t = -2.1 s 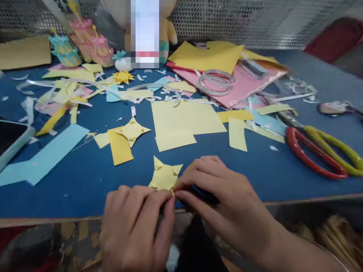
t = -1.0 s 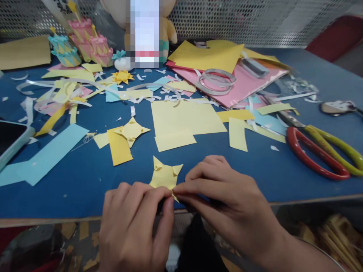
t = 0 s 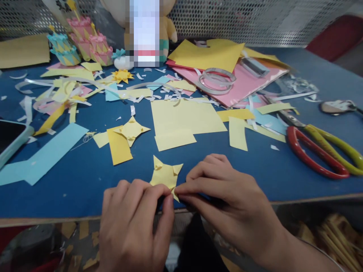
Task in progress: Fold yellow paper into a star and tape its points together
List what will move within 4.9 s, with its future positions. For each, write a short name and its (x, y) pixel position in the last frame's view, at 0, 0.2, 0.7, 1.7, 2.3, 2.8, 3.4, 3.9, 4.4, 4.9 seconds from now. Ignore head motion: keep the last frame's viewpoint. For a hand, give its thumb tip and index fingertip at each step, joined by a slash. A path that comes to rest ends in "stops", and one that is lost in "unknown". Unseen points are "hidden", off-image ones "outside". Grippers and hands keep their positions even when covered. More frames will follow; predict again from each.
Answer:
left hand: (162, 194)/(166, 196) (163, 194)/(166, 196) (164, 194)/(167, 196) (164, 194)/(167, 196) (164, 194)/(167, 196) (164, 195)/(164, 199) (165, 187)/(164, 201) (161, 195)/(165, 193) (161, 194)/(166, 192) (159, 197)/(166, 195)
right hand: (181, 185)/(174, 196) (180, 186)/(172, 196) (178, 185)/(172, 197) (177, 185)/(174, 196) (178, 184)/(175, 197) (177, 183)/(184, 197) (172, 185)/(181, 198) (180, 184)/(177, 195) (185, 185)/(174, 197) (179, 185)/(172, 194)

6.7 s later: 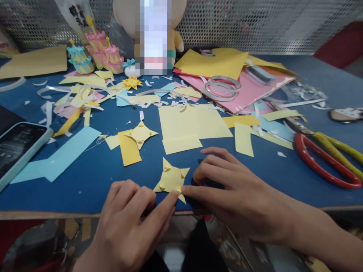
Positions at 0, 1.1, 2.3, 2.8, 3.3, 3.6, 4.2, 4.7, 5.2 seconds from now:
pale yellow four-pointed paper star: (172, 180) (173, 179) (166, 174) (167, 170) (169, 169) stops
left hand: (164, 201)/(175, 191) (175, 195)/(175, 198) unknown
right hand: (198, 186)/(180, 192) (198, 187)/(187, 201) (176, 178)/(180, 191) (177, 177)/(175, 184) (179, 178)/(184, 187) (179, 176)/(184, 186) (180, 176)/(180, 183) (178, 176)/(178, 184) (177, 177)/(180, 186)

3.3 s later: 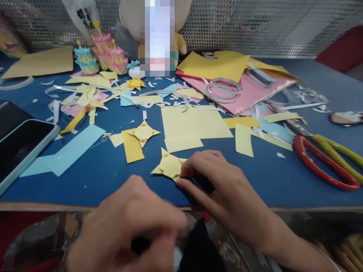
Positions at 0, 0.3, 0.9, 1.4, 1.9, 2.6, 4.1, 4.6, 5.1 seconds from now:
left hand: (163, 194)/(175, 208) (172, 179)/(175, 182) (170, 177)/(173, 182) (171, 177)/(172, 181) (170, 178)/(174, 180) (171, 177)/(174, 181) (171, 176)/(171, 182) (171, 175)/(171, 176) (169, 181)/(173, 178)
right hand: (181, 175)/(185, 183) (180, 173)/(185, 182) (181, 173)/(182, 180) (180, 173)/(179, 181) (178, 173)/(182, 182) (186, 174)/(174, 180) (183, 172)/(184, 184) (186, 173)/(179, 180) (188, 174)/(174, 181)

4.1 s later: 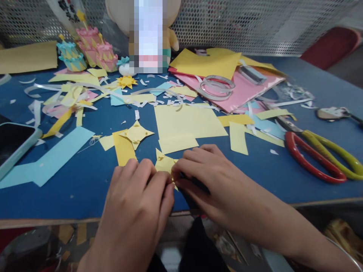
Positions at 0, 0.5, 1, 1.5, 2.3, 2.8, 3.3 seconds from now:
pale yellow four-pointed paper star: (166, 168) (166, 167) (166, 168) (166, 167) (166, 168) (164, 168) (159, 172)
left hand: (166, 181)/(166, 187) (166, 180)/(166, 180) (163, 186)/(168, 182) (161, 191)/(168, 182) (165, 186)/(168, 182) (156, 190)/(162, 183) (139, 181)/(142, 174)
right hand: (178, 176)/(180, 188) (181, 177)/(174, 185) (183, 178)/(169, 187) (186, 177)/(170, 186) (186, 175)/(178, 187) (186, 168)/(178, 169) (180, 162)/(173, 168)

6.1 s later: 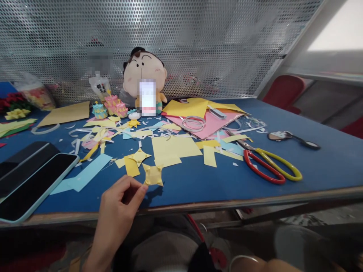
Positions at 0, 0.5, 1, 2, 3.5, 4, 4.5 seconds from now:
pale yellow four-pointed paper star: (153, 175) (153, 174) (158, 179) (154, 181) (150, 187) (154, 181) (151, 176)
left hand: (146, 183)/(141, 197) (145, 183)/(141, 196) (148, 187)/(148, 194) (147, 190)/(153, 193) (148, 187)/(145, 195) (149, 183)/(153, 189) (145, 182)/(147, 187)

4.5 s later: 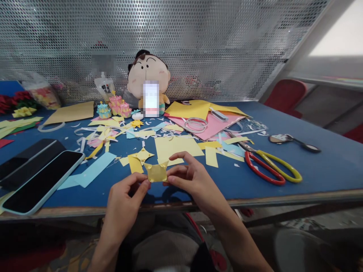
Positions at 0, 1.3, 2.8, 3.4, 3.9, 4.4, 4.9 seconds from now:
pale yellow four-pointed paper star: (157, 173) (166, 166) stops
thin roll of white tape: (197, 123) (197, 123) (184, 145) (196, 152) (219, 153) (207, 150) (203, 152)
left hand: (150, 179)/(151, 184) (154, 182)/(147, 197) (167, 165)/(173, 161) (174, 178)/(179, 182) (94, 151)/(91, 138) (90, 131)/(87, 109) (107, 124)/(104, 125)
right hand: (165, 177)/(170, 161) (182, 150)/(181, 150) (182, 162)/(175, 164) (188, 176)/(178, 179) (222, 173)/(203, 176) (204, 162)/(193, 167) (199, 164)/(188, 170)

